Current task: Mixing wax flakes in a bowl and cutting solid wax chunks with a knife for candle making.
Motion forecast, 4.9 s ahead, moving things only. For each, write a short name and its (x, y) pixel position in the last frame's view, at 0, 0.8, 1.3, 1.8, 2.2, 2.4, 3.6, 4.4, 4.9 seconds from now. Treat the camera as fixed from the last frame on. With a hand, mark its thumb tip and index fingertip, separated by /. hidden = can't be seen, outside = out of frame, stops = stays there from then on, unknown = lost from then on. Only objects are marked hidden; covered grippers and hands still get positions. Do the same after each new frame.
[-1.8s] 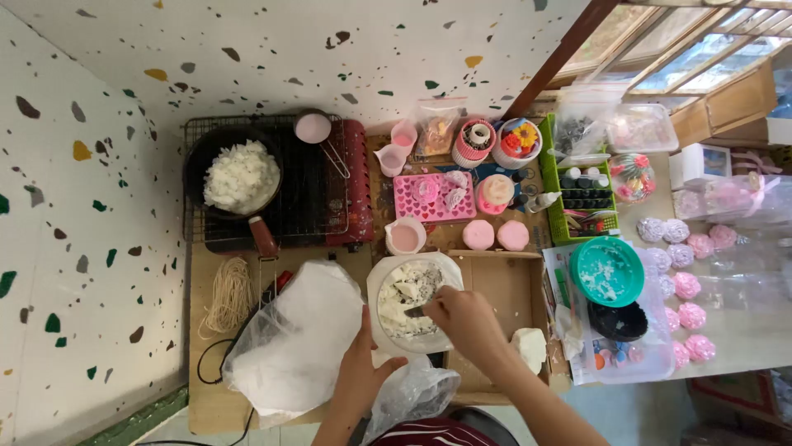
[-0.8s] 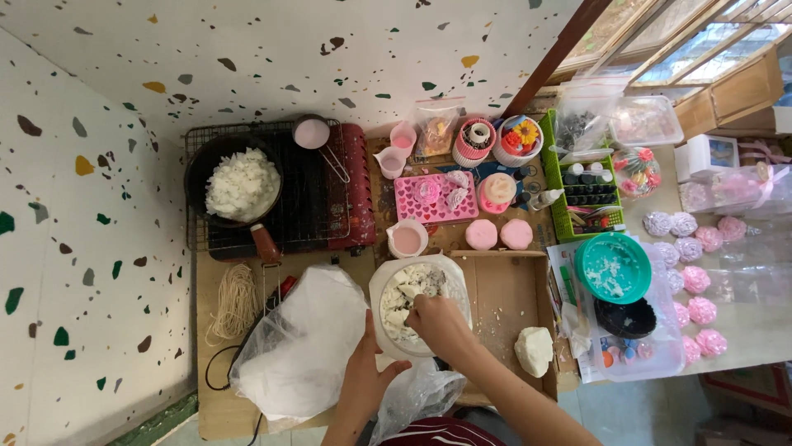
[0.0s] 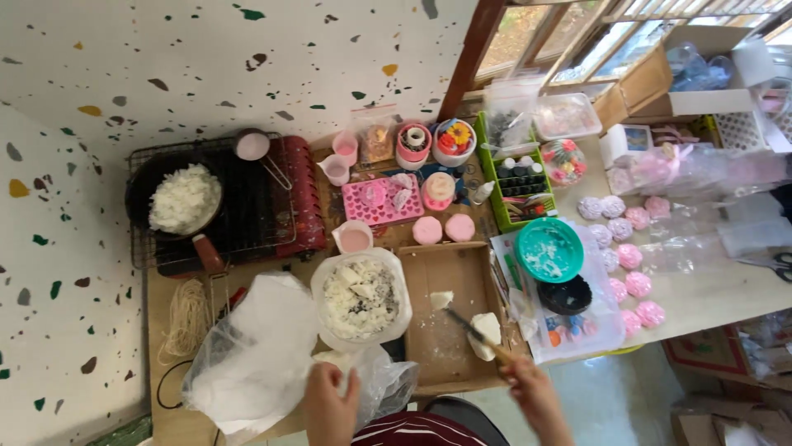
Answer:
knife with wooden handle: (480, 337) (517, 409) (532, 402) (551, 393) (381, 291) (368, 276) (369, 277) hidden hidden
small oblong white wax chunk: (442, 300) (475, 360) (469, 365) (461, 371) stops
left hand: (361, 373)/(336, 371) (402, 367)/(407, 346) (403, 370)/(407, 352) (415, 392)/(419, 367) (340, 359)/(317, 330) (339, 349)/(317, 315) (350, 339)/(326, 310) stops
right hand: (520, 358)/(509, 357) (542, 431)/(541, 442) unknown

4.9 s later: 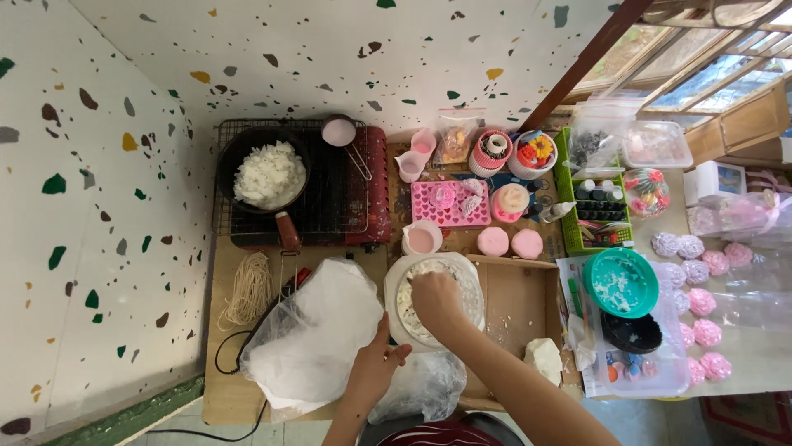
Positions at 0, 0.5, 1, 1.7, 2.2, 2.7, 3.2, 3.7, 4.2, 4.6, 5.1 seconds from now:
knife with wooden handle: hidden (480, 340) (535, 352) (576, 403) (627, 386) (458, 315) (446, 296) (441, 304) (433, 316) (453, 320) (486, 327)
wedge-shaped white wax chunk: hidden (434, 306) (464, 301) (508, 338) (479, 341) hidden hidden hidden hidden hidden hidden
left hand: (413, 344)/(383, 315) (405, 345)/(374, 316) (401, 354)/(370, 326) (517, 373)/(544, 335) (513, 368)/(521, 331) (398, 382)/(384, 358) (379, 357)/(352, 334) (427, 360)/(383, 289) (428, 358)/(386, 294) stops
right hand: (425, 293)/(426, 295) (502, 367)/(508, 356) (577, 385)/(574, 375) (577, 421)/(580, 406) (637, 409)/(646, 405) (474, 326)/(473, 320) (459, 315)/(459, 318) (453, 310)/(462, 317) (438, 315)/(451, 324) (442, 327)/(446, 332) (506, 350)/(512, 340)

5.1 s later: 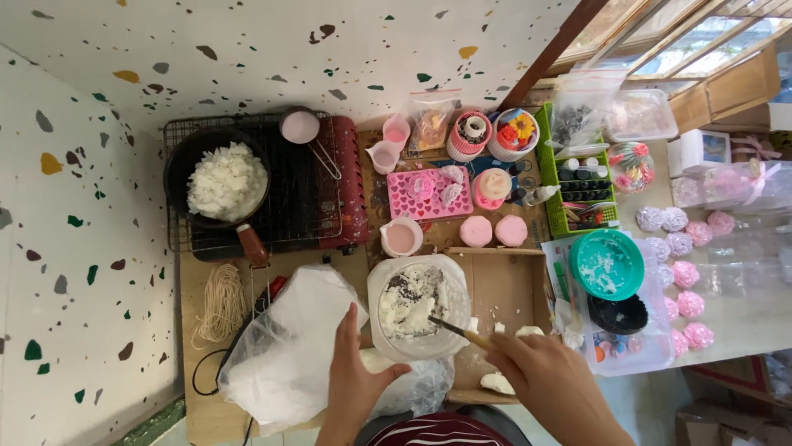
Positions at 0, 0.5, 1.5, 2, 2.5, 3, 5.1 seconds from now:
knife with wooden handle: (468, 334) (552, 380) (548, 357) (533, 337) stops
small clear plastic bag of wax: (412, 384) (412, 384) (412, 384) (412, 384) (397, 406) (399, 403) outside
crumbly white wax chunk: (421, 312) (496, 309) (503, 332) (496, 338) stops
left hand: (411, 369)/(352, 304) (424, 364)/(405, 337) (438, 381)/(440, 371) (347, 420)/(333, 403) (366, 437)/(339, 391) (344, 402)/(336, 381) (477, 395)/(493, 391)
right hand: (490, 357)/(497, 345) (550, 403)/(559, 382) (555, 372)/(560, 352) (522, 345)/(524, 350) (409, 434)/(416, 442) (423, 445)/outside unknown

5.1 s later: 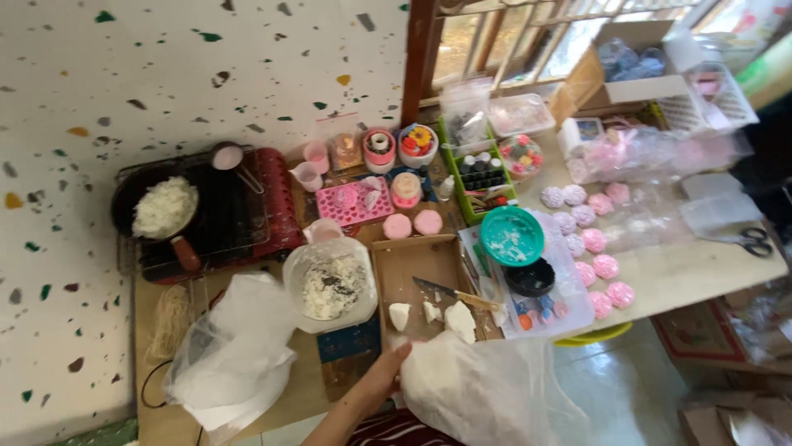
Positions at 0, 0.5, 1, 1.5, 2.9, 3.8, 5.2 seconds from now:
knife with wooden handle: (455, 294) (455, 294) (455, 288) (450, 339) (426, 333) (444, 342) (442, 344)
small clear plastic bag of wax: (476, 387) (342, 385) (341, 348) stops
wedge-shaped white wax chunk: (398, 316) (398, 316) (398, 316) (398, 316) (413, 300) (395, 303) (395, 303)
left hand: (406, 344)/(428, 346) (283, 392)/(297, 384) unknown

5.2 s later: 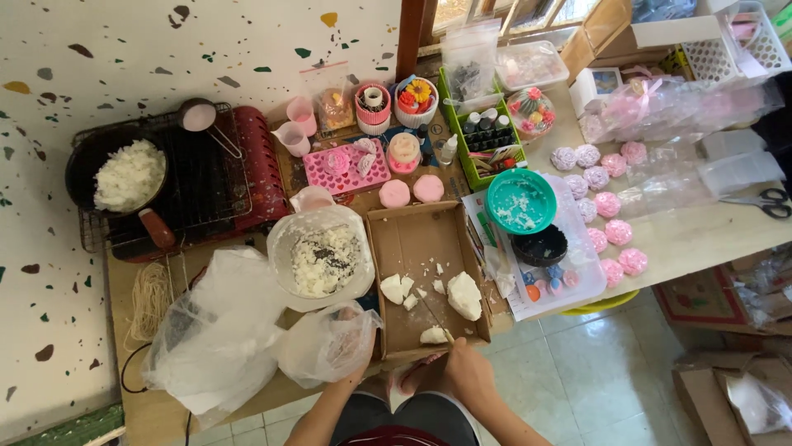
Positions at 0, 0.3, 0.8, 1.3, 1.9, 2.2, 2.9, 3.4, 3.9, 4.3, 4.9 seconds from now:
knife with wooden handle: (443, 330) (441, 336) (438, 325) (441, 313) (444, 316) (451, 310) (451, 306) (450, 303) (429, 316) (429, 312) (430, 309)
wedge-shaped white wax chunk: (392, 289) (392, 289) (392, 289) (392, 289) (392, 289) (392, 289) (392, 289) (417, 267) (401, 280) (404, 276) (402, 272)
left hand: (369, 325)/(363, 318) (371, 324)/(366, 319) (368, 328)/(363, 318) (369, 331)/(363, 323) (366, 329)/(359, 324) (363, 328)/(360, 323) (373, 330)/(368, 322) (389, 315)/(380, 300) (406, 290)/(389, 268) (403, 284)/(390, 261) (403, 279)/(387, 254)
right hand: (456, 354)/(460, 354) (453, 356)/(457, 359) (449, 340)/(454, 343) (446, 327)/(455, 334) (452, 330)/(456, 331) (460, 331)/(465, 332) (436, 352)/(445, 355) (446, 323)/(456, 330) (432, 333)/(441, 340) (430, 329)/(439, 335) (430, 324)/(438, 332)

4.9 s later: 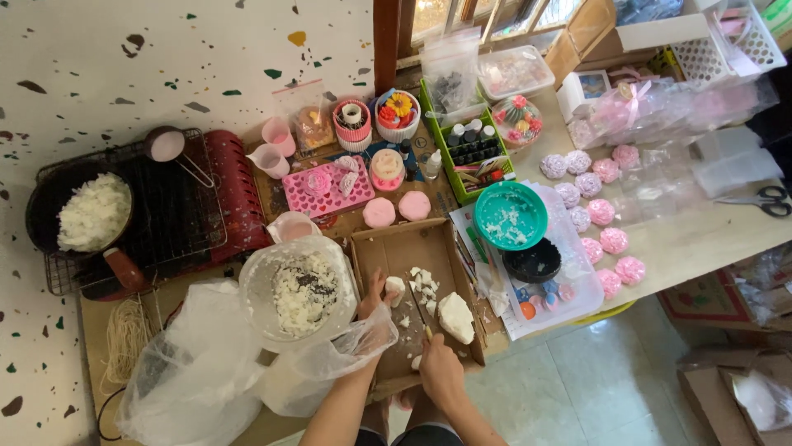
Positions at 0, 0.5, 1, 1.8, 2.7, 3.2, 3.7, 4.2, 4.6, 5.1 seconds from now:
knife with wooden handle: (424, 325) (414, 320) (434, 318) (412, 314) (425, 313) (421, 315) (417, 317) (428, 309) (421, 321) (411, 320)
right hand: (424, 340)/(433, 347) (417, 343)/(424, 344) (432, 333)/(438, 344) (413, 329)/(419, 337) (423, 327)/(430, 336) (424, 328)/(430, 337) (421, 330)/(428, 339) (426, 323)/(431, 331) (423, 336)/(429, 345) (412, 332)/(420, 341)

